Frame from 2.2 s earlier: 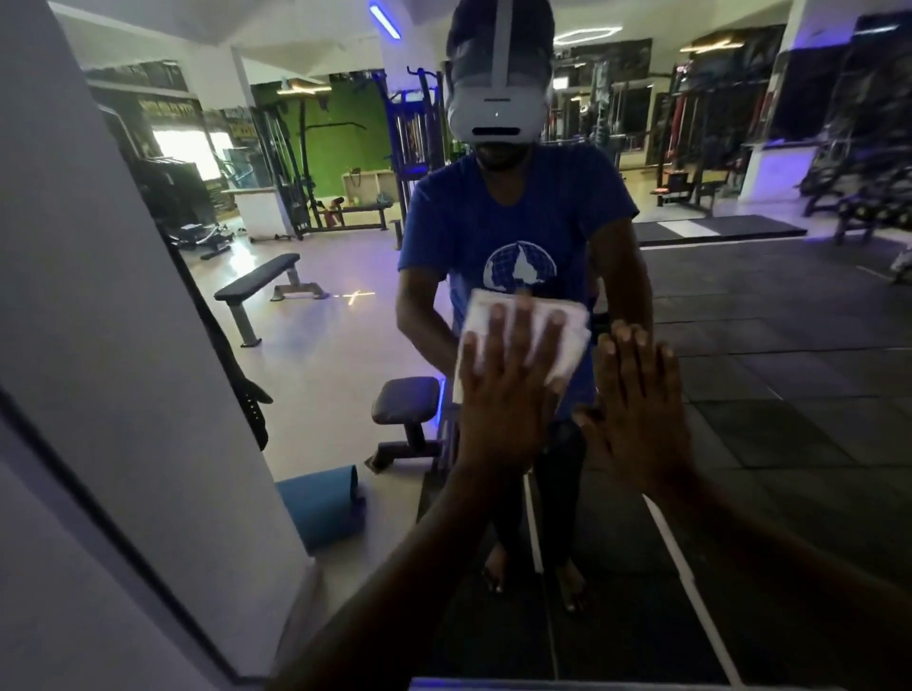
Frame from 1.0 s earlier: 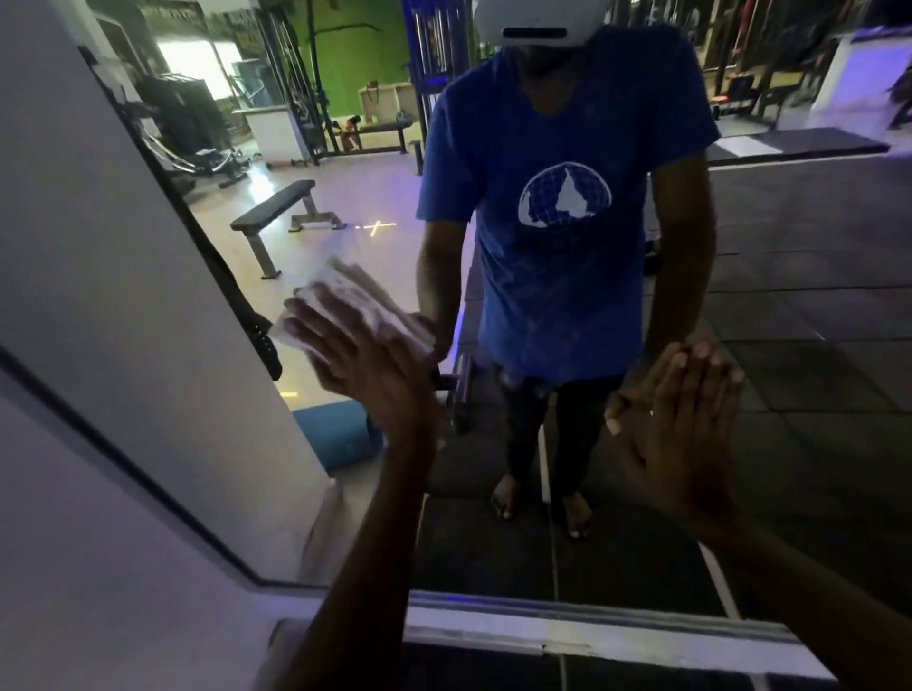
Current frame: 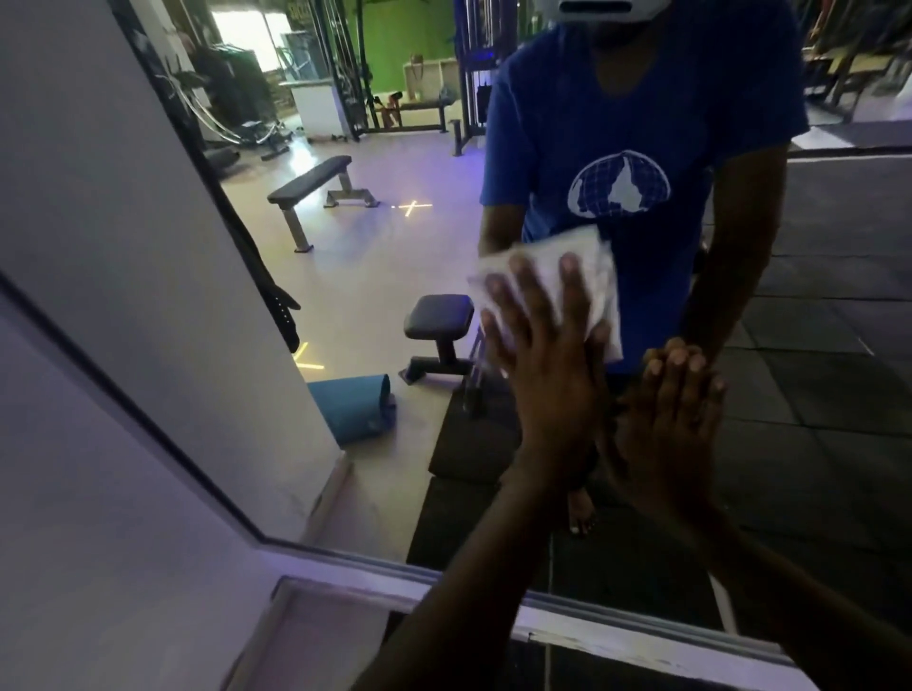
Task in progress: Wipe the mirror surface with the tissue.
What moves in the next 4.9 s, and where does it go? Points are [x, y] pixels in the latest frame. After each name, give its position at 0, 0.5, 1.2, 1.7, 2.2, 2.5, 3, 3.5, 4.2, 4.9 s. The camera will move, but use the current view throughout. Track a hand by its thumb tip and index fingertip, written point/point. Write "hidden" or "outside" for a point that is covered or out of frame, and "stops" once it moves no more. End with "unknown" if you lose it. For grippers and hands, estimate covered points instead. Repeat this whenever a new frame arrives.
folded white tissue: [549, 299] [533, 258] [481, 386] [465, 300] [384, 342] [515, 362] [502, 377] [284, 353] [477, 370] [444, 360]
left hand: [605, 312]/[558, 251] [590, 269]/[535, 206] [514, 420]/[502, 364] [481, 329]/[468, 271] [417, 349]/[384, 301] [551, 396]/[521, 337] [492, 390]/[478, 347] [303, 347]/[247, 342] [517, 398]/[489, 345] [480, 364]/[409, 340]
right hand: [602, 407]/[662, 353] [616, 385]/[674, 319] [575, 402]/[616, 336] [590, 405]/[648, 343] [592, 410]/[641, 343] [593, 407]/[640, 343] [589, 408]/[639, 346] [580, 420]/[614, 350] [569, 425]/[612, 353] [575, 426]/[611, 357]

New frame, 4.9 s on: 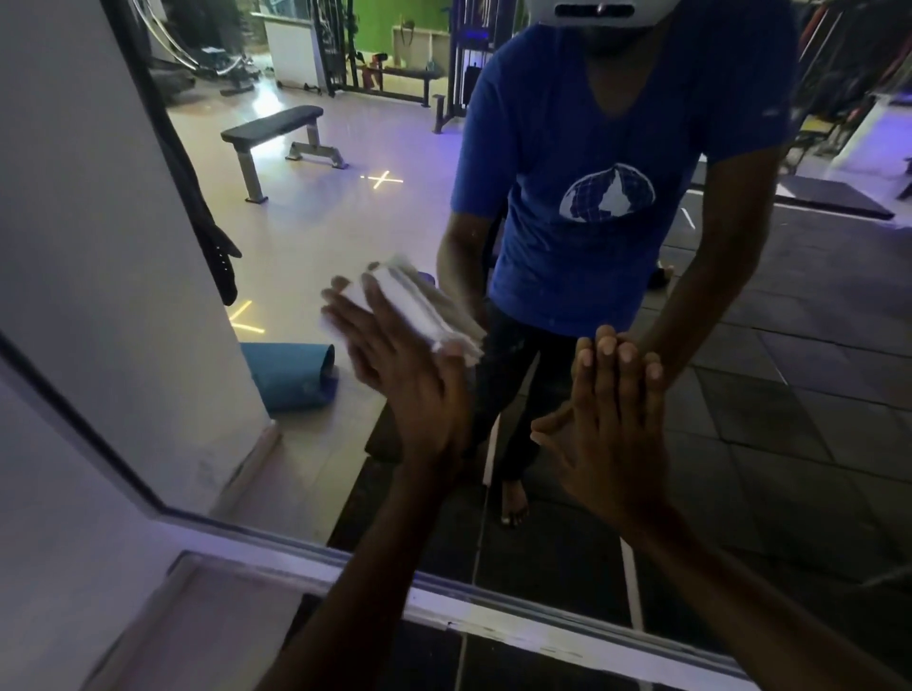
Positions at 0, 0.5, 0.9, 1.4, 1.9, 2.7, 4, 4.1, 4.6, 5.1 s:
folded white tissue: [406, 316] [519, 365] [526, 312] [474, 352] [375, 307] [367, 211] [552, 380] [537, 350] [601, 196] outside
left hand: [451, 325]/[366, 288] [565, 399]/[557, 336] [568, 348]/[544, 275] [494, 383]/[475, 325] [407, 308]/[343, 269] [405, 219]/[337, 169] [591, 383]/[518, 336] [568, 348]/[485, 294] [656, 169]/[523, 154] outside
right hand: [539, 414]/[597, 340] [556, 431]/[642, 360] [563, 434]/[642, 367] [545, 450]/[621, 385] [583, 458]/[668, 393] [599, 418]/[677, 337] [619, 420]/[670, 353] [640, 408]/[710, 331] outside outside

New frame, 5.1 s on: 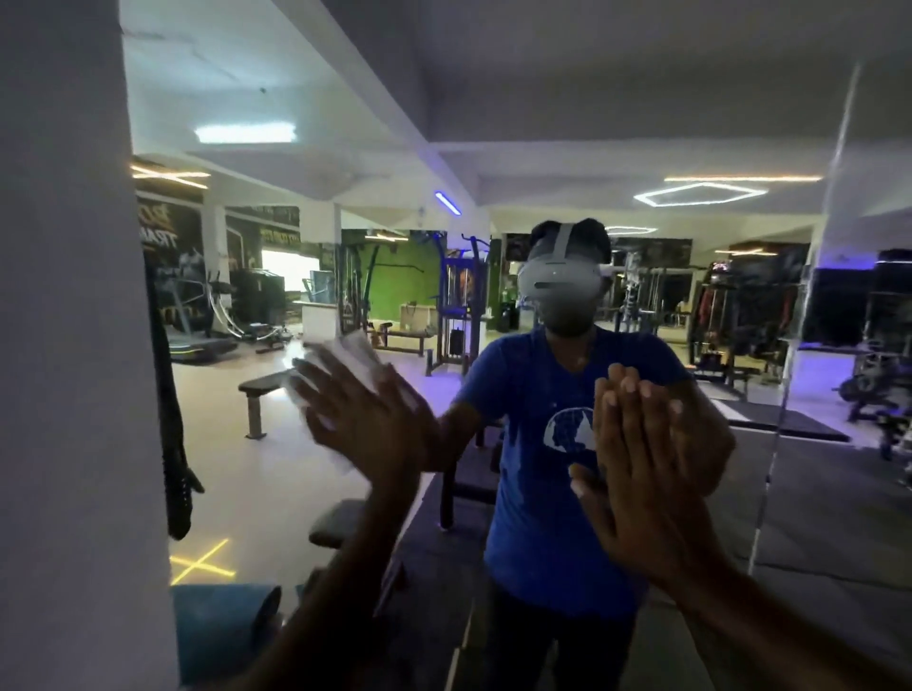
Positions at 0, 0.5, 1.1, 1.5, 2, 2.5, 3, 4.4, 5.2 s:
folded white tissue: [342, 378] [382, 283] [408, 240] [393, 236] [476, 267] [514, 211] [583, 139] [617, 253] [746, 163]
left hand: [381, 366]/[321, 348] [430, 286]/[382, 232] [440, 263]/[446, 192] [439, 268]/[452, 206] [509, 300]/[530, 240] [562, 226]/[555, 151] [619, 159]/[611, 86] [660, 240]/[613, 180] [821, 165]/[816, 84]
right hand: [582, 455]/[619, 384] [520, 338]/[558, 257] [491, 344]/[542, 270] [492, 349]/[541, 272] [635, 357]/[695, 274] [698, 340]/[755, 256] [756, 262]/[827, 167] [800, 324]/[879, 230] [806, 321]/[864, 239]

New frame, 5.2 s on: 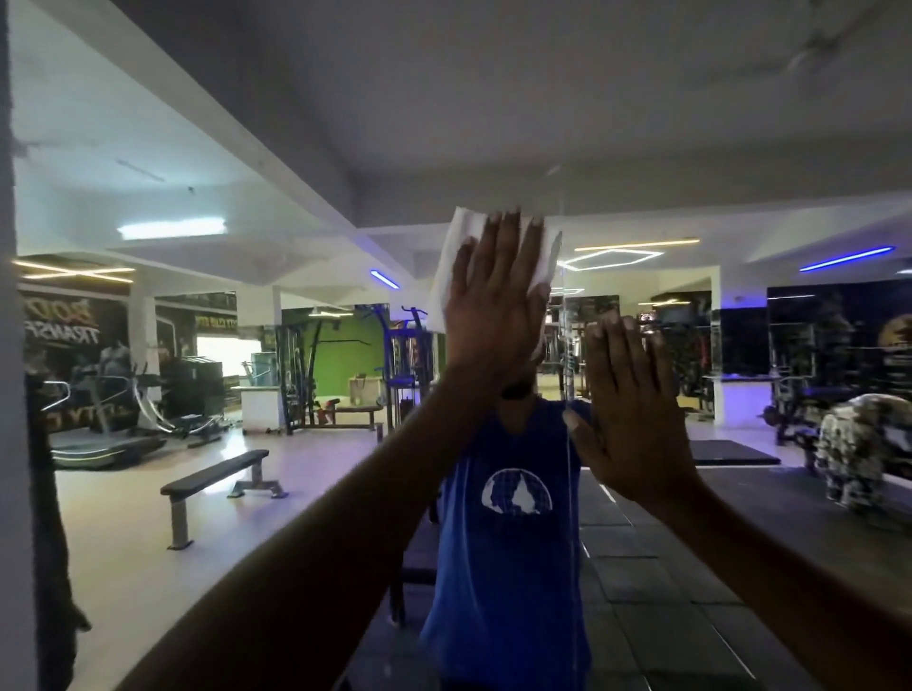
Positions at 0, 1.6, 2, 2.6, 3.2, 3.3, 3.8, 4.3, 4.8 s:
folded white tissue: [496, 278] [287, 459] [389, 451] [366, 589] [363, 583] [363, 476] [207, 630] [131, 676] outside
left hand: [543, 278]/[530, 221] [327, 460]/[290, 414] [426, 449]/[409, 394] [408, 589]/[369, 536] [411, 578]/[371, 522] [406, 471]/[370, 422] [235, 616]/[181, 596] [130, 665]/[92, 667] outside
right hand: [569, 396]/[598, 327] [497, 532]/[526, 475] [494, 532]/[527, 473] [493, 540]/[526, 480] [475, 582]/[515, 515] [474, 585]/[513, 516] outside/[481, 631] outside/[454, 662] outside

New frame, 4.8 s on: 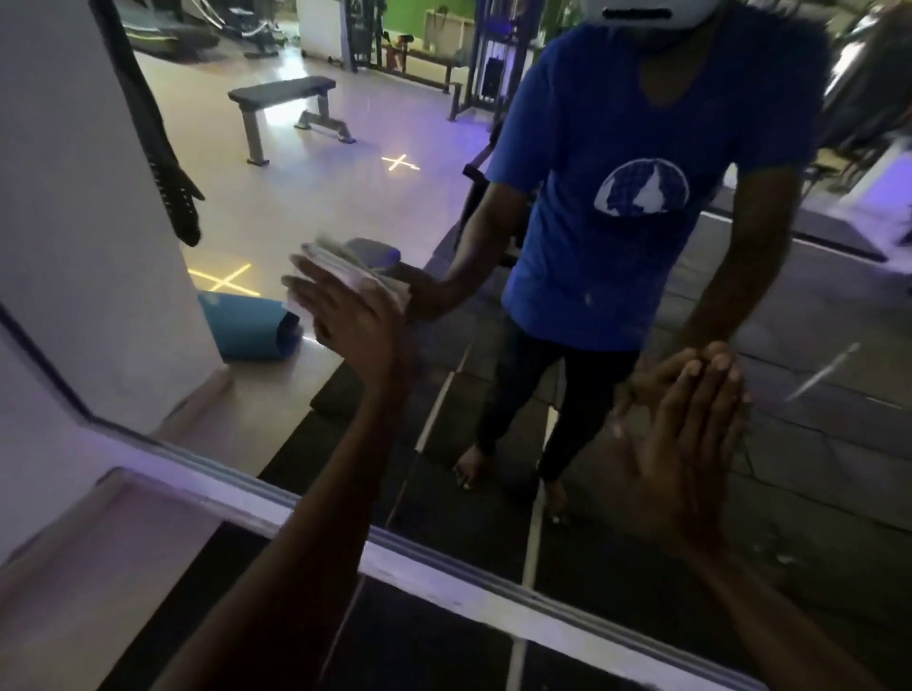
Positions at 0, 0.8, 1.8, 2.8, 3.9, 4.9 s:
folded white tissue: [346, 281] [699, 351] [578, 294] [757, 372] [646, 427] [707, 245]
left hand: [359, 267]/[311, 271] [707, 379]/[722, 311] [652, 284]/[553, 257] [781, 414]/[803, 346] [673, 462]/[685, 411] [705, 302]/[753, 223]
right hand: [623, 412]/[706, 364] [764, 442]/[852, 381] [738, 427]/[832, 382] [744, 434]/[828, 389] [712, 464]/[798, 424] [785, 401]/[876, 329]

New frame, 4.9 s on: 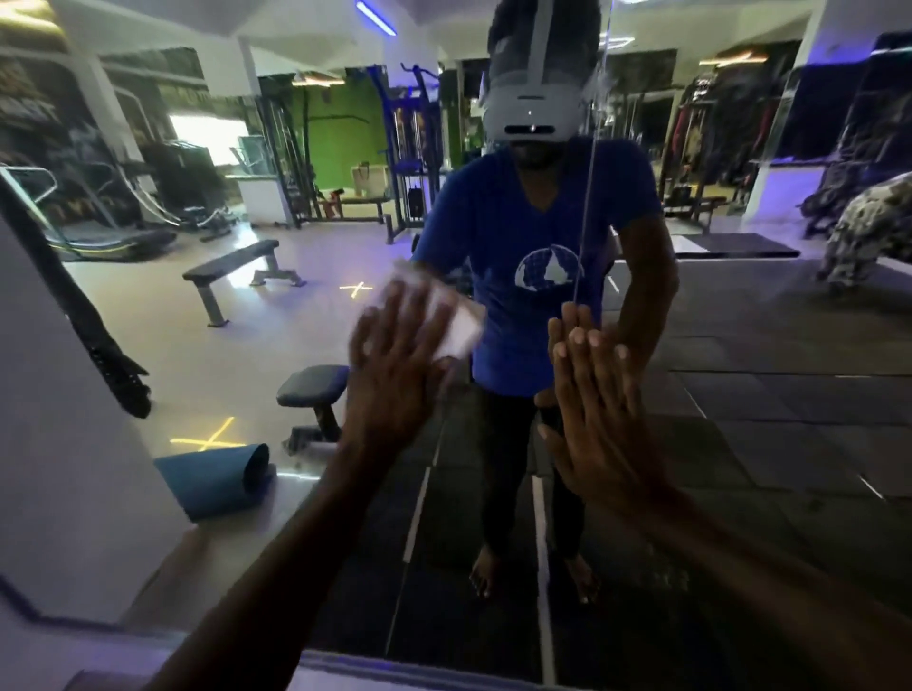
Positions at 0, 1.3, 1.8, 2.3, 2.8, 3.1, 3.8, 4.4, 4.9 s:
folded white tissue: [425, 316] outside outside outside outside outside outside outside outside
left hand: [451, 354]/[441, 295] outside outside outside outside outside outside outside outside
right hand: [544, 411]/[566, 340] outside outside outside outside outside outside outside outside

